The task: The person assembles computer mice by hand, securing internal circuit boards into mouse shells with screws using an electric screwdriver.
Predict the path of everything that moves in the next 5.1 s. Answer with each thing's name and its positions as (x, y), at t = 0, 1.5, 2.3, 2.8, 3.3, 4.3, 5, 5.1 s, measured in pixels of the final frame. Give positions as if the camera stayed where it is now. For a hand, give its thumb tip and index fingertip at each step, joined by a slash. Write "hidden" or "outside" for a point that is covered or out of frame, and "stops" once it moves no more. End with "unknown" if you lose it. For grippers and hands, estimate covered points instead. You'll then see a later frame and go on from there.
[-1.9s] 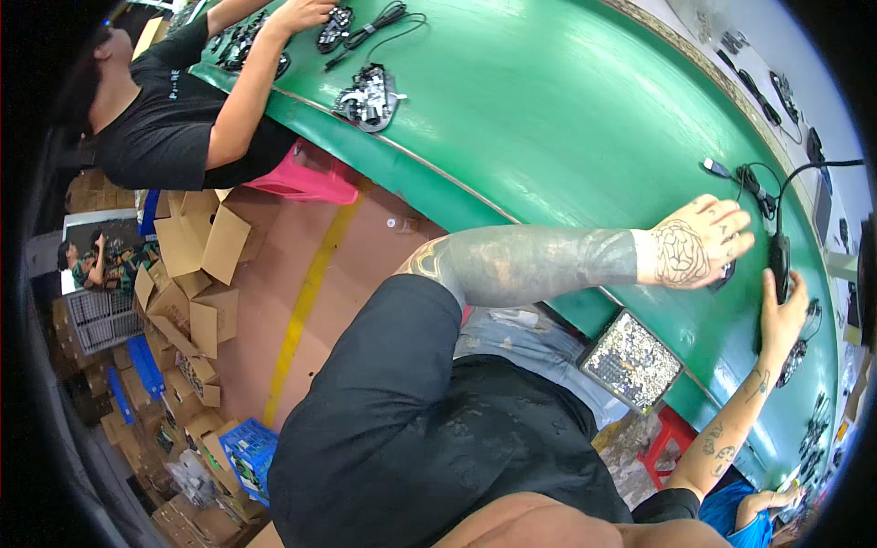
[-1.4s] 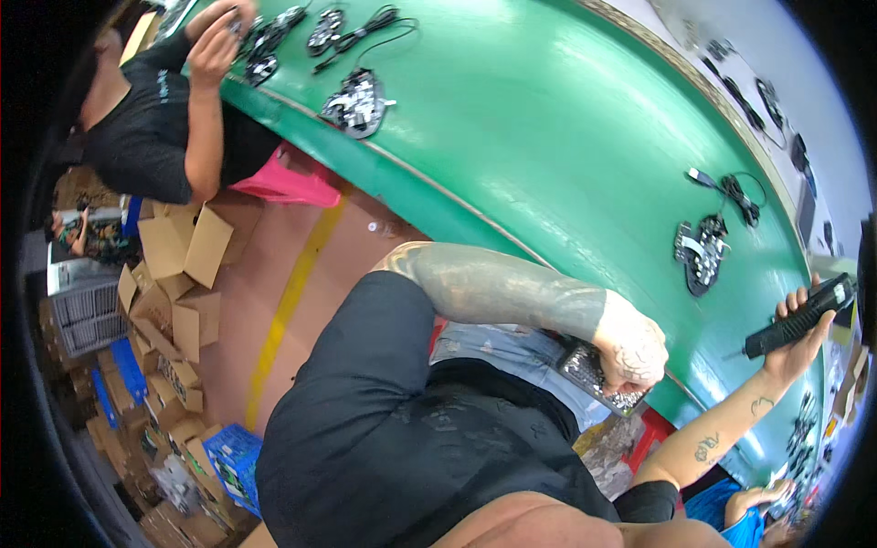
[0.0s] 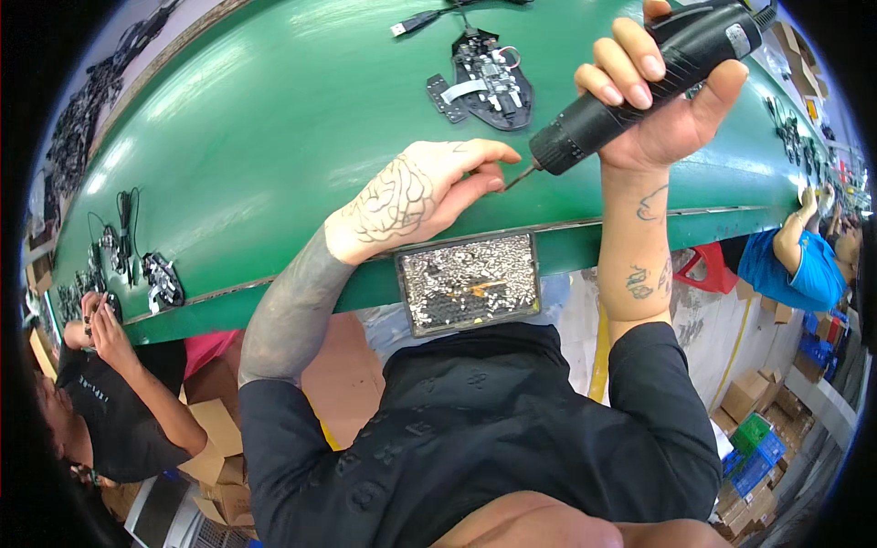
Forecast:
black electric screwdriver: (651, 82) (645, 75) (639, 81) (548, 58) (488, 85) (557, 103) (635, 109) (634, 110)
open black wired mouse with circuit board: (162, 281) (162, 281) (342, 163) (434, 156) (439, 159) (428, 123) stops
left hand: (496, 183)/(515, 157) (431, 125)/(420, 84) (347, 147)/(317, 108) (442, 145)/(429, 93) (450, 143)/(433, 92) (453, 277)/(463, 251) (504, 209)/(496, 191) (503, 207)/(497, 188)
right hand: (714, 57)/(693, 7) (723, 71)/outside (755, 104)/outside (676, 66)/outside (536, 55)/outside (733, 36)/outside (743, 109)/(667, 37) (741, 106)/(668, 39)

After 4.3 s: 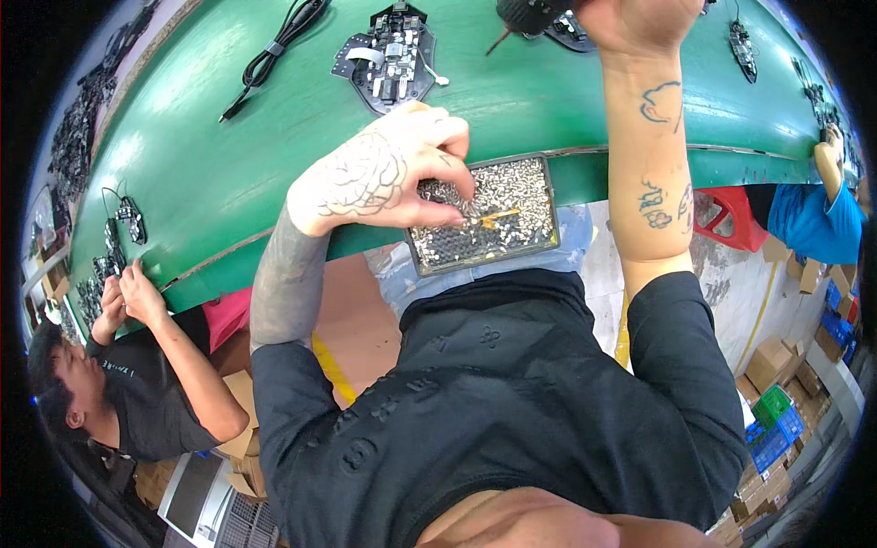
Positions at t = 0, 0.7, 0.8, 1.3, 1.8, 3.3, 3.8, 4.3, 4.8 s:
black electric screwdriver: (537, 11) outside outside outside outside outside outside outside outside
open black wired mouse with circuit board: (395, 60) (395, 60) (395, 60) (395, 60) (441, 81) (478, 89) (485, 90) (436, 45) (451, 42)
left hand: (450, 221)/(458, 191) (497, 138)/(487, 120) (496, 136)/(487, 117) (478, 120)/(472, 90) (429, 85)/(418, 58) (462, 95)/(453, 71) (472, 94)/(467, 73) (422, 54)/(398, 40) (424, 49)/(418, 34)

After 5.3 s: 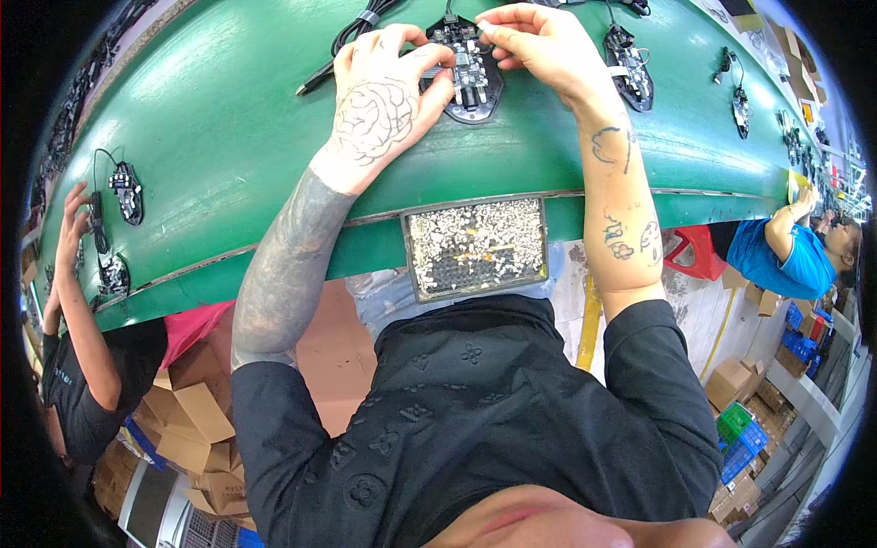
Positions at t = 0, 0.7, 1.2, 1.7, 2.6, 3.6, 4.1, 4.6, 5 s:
black electric screwdriver: (537, 4) (537, 4) (537, 4) (537, 4) (584, 32) (626, 52) (664, 84) (642, 78) (640, 73)
open black wired mouse with circuit board: (466, 71) (478, 69) (481, 69) (492, 65) (535, 65) stops
left hand: (442, 76)/(445, 57) (456, 76)/(458, 59) (464, 86)/(481, 58) (472, 88)/(494, 55) (498, 252)/(495, 230) (528, 256)/(518, 234) (514, 191)/(507, 175) (502, 166)/(496, 152) (492, 147)/(490, 133)
right hand: (482, 29)/(479, 29) (502, 25)/(494, 24) (498, 39)/(516, 46) (511, 27)/(525, 38) outside (717, 50)/outside (750, 103)/(689, 54) (747, 121)/(681, 59) (734, 118)/(674, 60)

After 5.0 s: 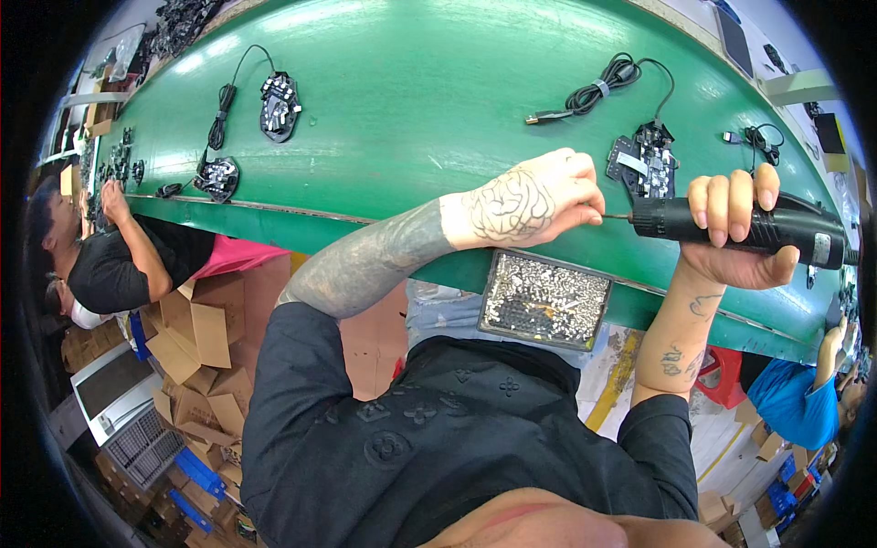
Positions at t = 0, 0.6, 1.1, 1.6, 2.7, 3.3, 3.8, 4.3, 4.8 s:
black electric screwdriver: (740, 226) (743, 225) (753, 232) (750, 228) (752, 213) (694, 112) (689, 107) (672, 96) (662, 76)
open black wired mouse with circuit board: (279, 105) (279, 105) (279, 105) (279, 105) (358, 108) (524, 175) (530, 175) (536, 177) (541, 179)
left hand: (594, 223)/(597, 211) (595, 196)/(597, 195) (593, 211)/(594, 195) (590, 179)/(595, 132) (352, 97)/(343, 71) (524, 158)/(510, 117) (535, 162)/(518, 120) (550, 166)/(536, 121) (558, 169)/(542, 125)
right hand: (796, 272)/(767, 206) (806, 286)/(783, 209) (809, 290)/(788, 213) (811, 283)/(790, 210) (806, 240)/(778, 180) (690, 84)/(664, 52) (675, 87)/(655, 53) (641, 98)/(619, 62) (627, 74)/(614, 56)

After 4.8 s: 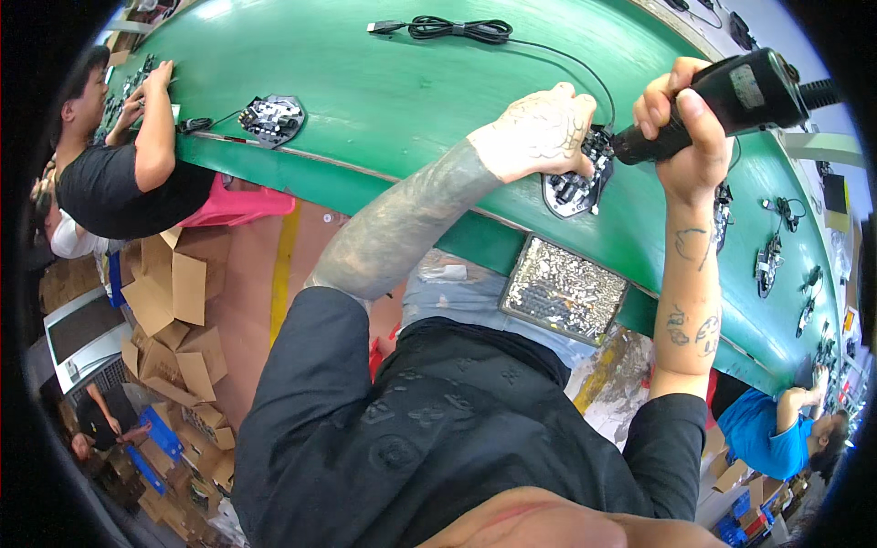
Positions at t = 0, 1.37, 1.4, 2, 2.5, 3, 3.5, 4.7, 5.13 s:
black electric screwdriver: (710, 107) (761, 238) (757, 237) (755, 251) (765, 259) (780, 252) (784, 241) (774, 198) (774, 191)
open black wired mouse with circuit board: (580, 173) (609, 181) (609, 181) (609, 181) (609, 181) (609, 181) (624, 199) (631, 207) (630, 208)
left hand: (586, 169)/(579, 126) (579, 301)/(578, 286) (581, 305)/(579, 287) (611, 281)/(615, 259) (634, 267)/(637, 240) (657, 260)/(664, 226) (644, 163)/(638, 117) (614, 191)/(629, 153) (612, 200)/(630, 158)
right hand: (685, 98)/(672, 80) (812, 272)/(790, 211) (810, 276)/(789, 214) (805, 288)/(783, 227) (807, 294)/(795, 238) (823, 297)/(815, 231) (826, 263)/(805, 201) (803, 236)/(762, 131) (792, 235)/(749, 132)

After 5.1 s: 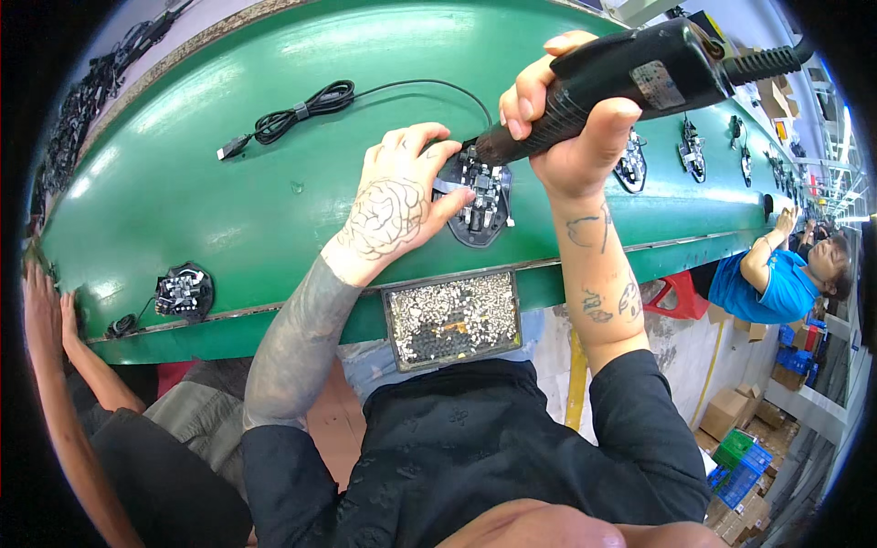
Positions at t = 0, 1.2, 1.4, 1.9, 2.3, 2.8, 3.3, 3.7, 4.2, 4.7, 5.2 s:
black electric screwdriver: (603, 89) (557, 114) (531, 98) (512, 95) (512, 95) (512, 95) (512, 95) (512, 95) (512, 95) (557, 104) (626, 113)
open black wired mouse with circuit board: (480, 196) (434, 167) (440, 162) (449, 164) (475, 151) (481, 150) (469, 156) (481, 158) (487, 155) (498, 129) (471, 86)
left hand: (461, 197)/(456, 146) (427, 163)/(396, 154) (425, 159)/(388, 150) (467, 168)/(438, 147) (465, 163)/(437, 136) (469, 161)/(441, 124) (458, 164)/(442, 120) (470, 166)/(453, 123) (476, 164)/(461, 124) (487, 147)/(470, 107) (472, 311)/(472, 274)
right hand: (652, 125)/(546, 41) outside/(549, 5) (513, 92)/(543, 60) (502, 164)/(493, 151) (502, 110)/(499, 97) (505, 121)/(500, 106) (488, 122)/(493, 105) (493, 132)/(505, 113) (497, 124)/(508, 121) (543, 100)/(571, 82) (622, 52)/(603, 42)

